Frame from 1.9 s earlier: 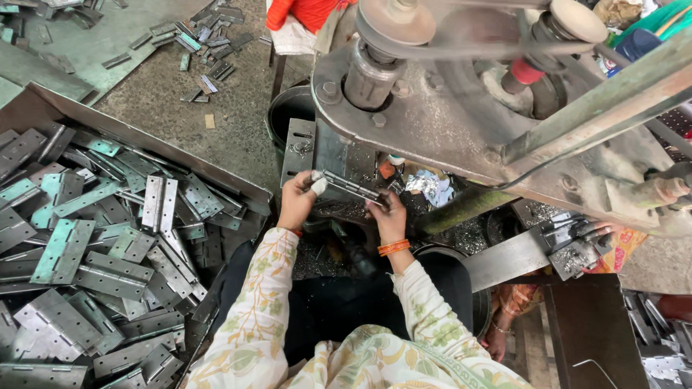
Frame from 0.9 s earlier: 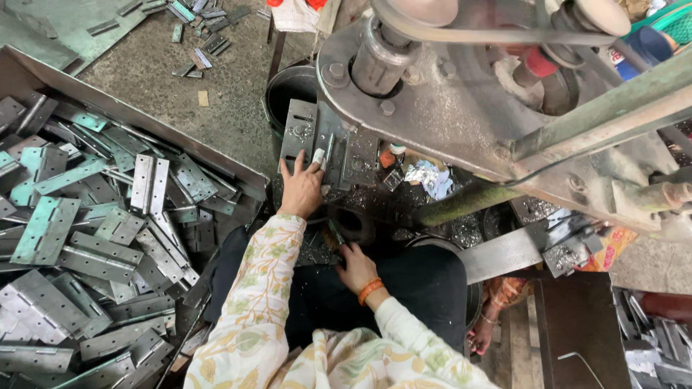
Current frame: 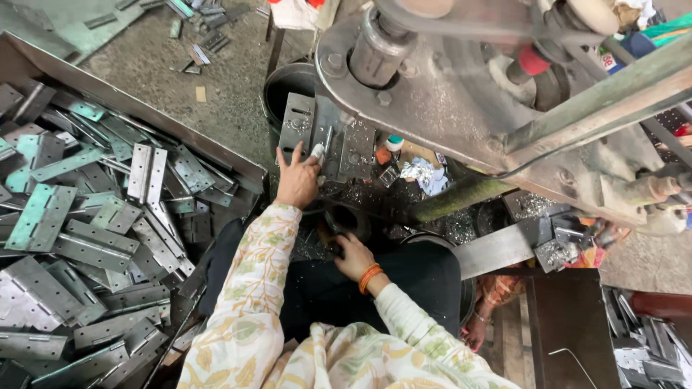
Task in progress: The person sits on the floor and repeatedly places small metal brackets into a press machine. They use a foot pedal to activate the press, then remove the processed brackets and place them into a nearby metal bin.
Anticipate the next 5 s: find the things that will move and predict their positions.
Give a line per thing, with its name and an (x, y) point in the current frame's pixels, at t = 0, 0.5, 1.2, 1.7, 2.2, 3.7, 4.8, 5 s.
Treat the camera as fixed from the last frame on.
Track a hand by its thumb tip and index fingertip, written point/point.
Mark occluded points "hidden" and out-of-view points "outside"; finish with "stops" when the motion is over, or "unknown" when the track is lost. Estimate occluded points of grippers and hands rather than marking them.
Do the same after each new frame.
steel butt hinge: (327, 145) (325, 147) (321, 130) (322, 133) (324, 133) hidden hidden hidden
left hand: (316, 177)/(316, 166) (315, 179)/(314, 168) (317, 161)/(314, 147) (316, 167)/(314, 154) (318, 177)/(314, 163) (304, 164)/(293, 148) (126, 252)/(82, 258) (122, 249)/(78, 256)
right hand: (335, 255)/(334, 234) (329, 264)/(328, 248) (331, 257)/(331, 238) (332, 257)/(332, 239) (334, 253)/(334, 235) (333, 259)/(332, 242) (339, 248)/(338, 233) (335, 248)/(334, 232)

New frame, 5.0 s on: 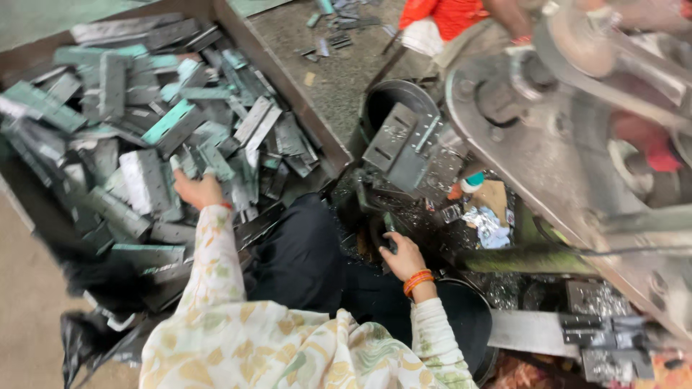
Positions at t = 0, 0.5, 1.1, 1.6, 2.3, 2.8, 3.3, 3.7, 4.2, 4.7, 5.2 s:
steel butt hinge: (189, 162) (395, 160) (410, 166) (403, 165) (411, 146) (409, 148) (410, 143) (414, 139) (417, 140) stops
dark metal machine lever handle: (390, 231) (388, 227) (388, 225) (388, 224) (379, 238) (380, 235) (384, 227) (379, 238) (380, 238) (381, 228) (378, 241)
left hand: (211, 169)/(180, 159) (379, 159)/(370, 131) (400, 170)/(405, 157) (389, 199)/(386, 179) (395, 176)/(392, 165) (396, 165)/(393, 161) (395, 165)/(394, 159) (396, 165)/(397, 158) (398, 166)/(402, 155) (398, 162)/(400, 149) (402, 151)/(404, 141)
right hand: (381, 248)/(386, 234) (378, 246)/(382, 231) (380, 247)/(386, 228) (379, 245)/(385, 227) (367, 259)/(373, 244) (370, 258)/(376, 240) (376, 248)/(385, 231) (370, 258)/(376, 243) (372, 258)/(380, 241) (373, 250)/(381, 232) (367, 258)/(373, 243)

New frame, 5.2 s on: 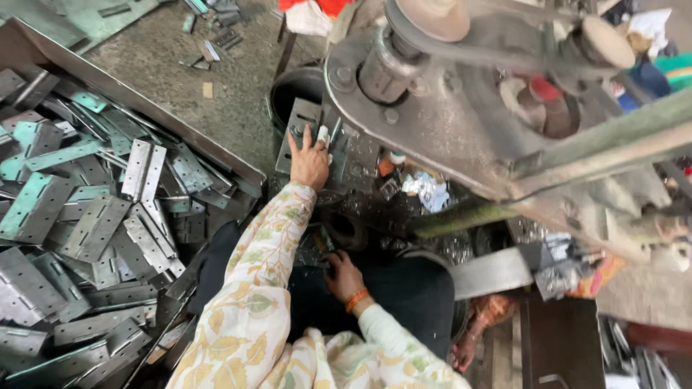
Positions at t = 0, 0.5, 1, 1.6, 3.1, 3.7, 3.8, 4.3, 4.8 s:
steel butt hinge: (334, 132) (324, 146) (323, 171) (344, 183) (326, 151) (325, 145) (323, 147) (326, 137) (327, 137)
dark metal machine lever handle: (329, 250) (324, 239) (327, 238) (338, 240) (333, 239) (332, 240) (330, 235) (328, 247) (331, 248)
left hand: (322, 152)/(321, 141) (320, 176)/(314, 165) (312, 198)/(313, 181) (318, 178)/(315, 168) (315, 180)/(316, 165) (318, 174)/(317, 161) (316, 176)/(317, 162) (319, 179)/(316, 167) (324, 175)/(321, 158)
right hand: (323, 271)/(324, 253) (327, 263)/(326, 244) (324, 260)/(327, 241) (357, 198)/(366, 182) (331, 263)/(333, 239) (330, 263)/(332, 239) (329, 257)/(332, 236) (327, 275)/(328, 252) (329, 272)/(333, 248)

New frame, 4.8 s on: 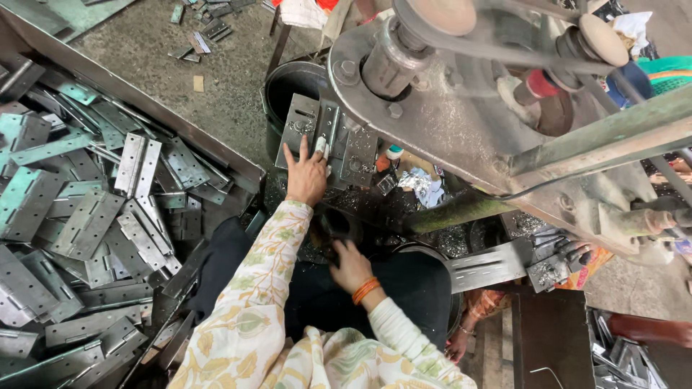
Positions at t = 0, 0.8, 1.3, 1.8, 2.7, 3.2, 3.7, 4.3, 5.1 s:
steel butt hinge: hidden hidden hidden (151, 219) (217, 183) (333, 166) (330, 152) (332, 142) (330, 130)
dark metal machine lever handle: (332, 242) (330, 238) (334, 243) (341, 242) (333, 231) stops
left hand: (327, 168)/(325, 151) (325, 157)/(323, 137) (312, 166)/(306, 145) (186, 248)/(157, 235) (202, 208)/(183, 187) (327, 191)/(321, 174) (322, 178)/(319, 156) (321, 168)/(318, 158) (324, 159)/(321, 150)
right hand: (330, 266)/(334, 242) (330, 265)/(333, 241) (330, 269)/(333, 247) (334, 254)/(336, 236) (329, 251)/(332, 232) stops

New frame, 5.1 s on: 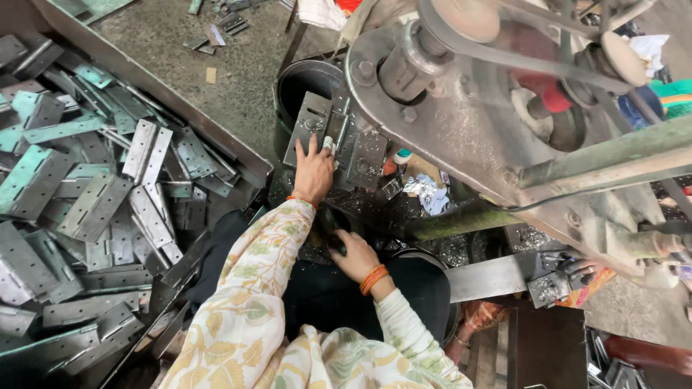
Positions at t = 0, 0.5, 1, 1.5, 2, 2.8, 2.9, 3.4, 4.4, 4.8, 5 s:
steel butt hinge: (341, 136) (345, 130) (342, 124) (343, 127) (333, 169) (360, 184) (360, 179) (338, 160) (338, 150) stops
dark metal machine lever handle: (335, 232) (329, 249) (333, 236) (329, 248) (333, 236) (346, 245) (346, 245) (346, 245) (334, 244) (334, 238) (338, 230)
left hand: (333, 164)/(330, 155) (338, 167)/(335, 150) (333, 153)/(330, 139) (335, 150)/(329, 142) (324, 200)/(322, 185) (341, 179)/(339, 166) (334, 175)/(329, 155) (326, 193)/(327, 167) (323, 179)/(327, 165) (328, 174)/(327, 163) (330, 170)/(329, 161)
right hand: (332, 256)/(336, 235) (325, 273)/(329, 254) (331, 264)/(334, 240) (324, 273)/(327, 251) (330, 261)/(331, 241) (371, 200)/(378, 187) (373, 200)/(381, 188) (337, 217)/(339, 193) (328, 263)/(333, 244) (330, 261)/(332, 241) (337, 253)/(340, 234)

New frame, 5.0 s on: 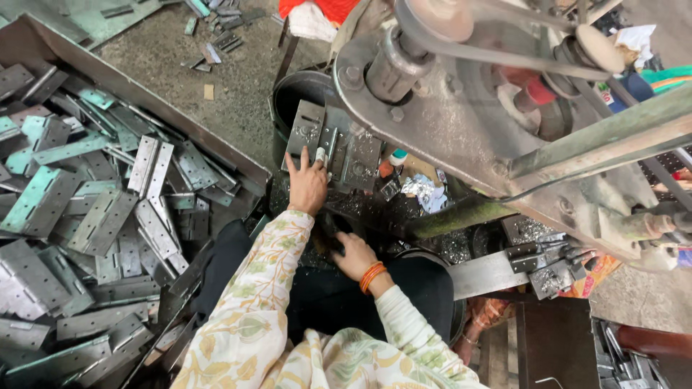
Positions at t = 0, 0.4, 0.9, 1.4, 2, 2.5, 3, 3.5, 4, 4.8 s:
steel butt hinge: (331, 150) (337, 144) (337, 140) (335, 131) hidden hidden hidden hidden hidden hidden
steel butt hinge: hidden hidden hidden hidden hidden (160, 234) (162, 219) (150, 228) (271, 173) (334, 161)
dark metal machine lever handle: (335, 233) (333, 251) (335, 243) (332, 243) (333, 252) (338, 243) (340, 243) (341, 243) (334, 235) (333, 235)
left hand: (324, 174)/(323, 166) (326, 177)/(324, 167) (330, 175)/(328, 160) (329, 174)/(325, 154) (334, 167)/(329, 148) (222, 217)/(204, 207) (183, 236)/(150, 225) (159, 244)/(136, 230) (257, 190)/(251, 164) (317, 186)/(321, 171)
right hand: (335, 256)/(338, 236) (328, 275)/(329, 258) (333, 266)/(335, 246) (329, 265)/(332, 243) (329, 275)/(331, 256) (334, 257)/(335, 242) (335, 259)/(337, 244) (335, 259)/(337, 243) (329, 254)/(331, 238) (332, 260)/(335, 240)

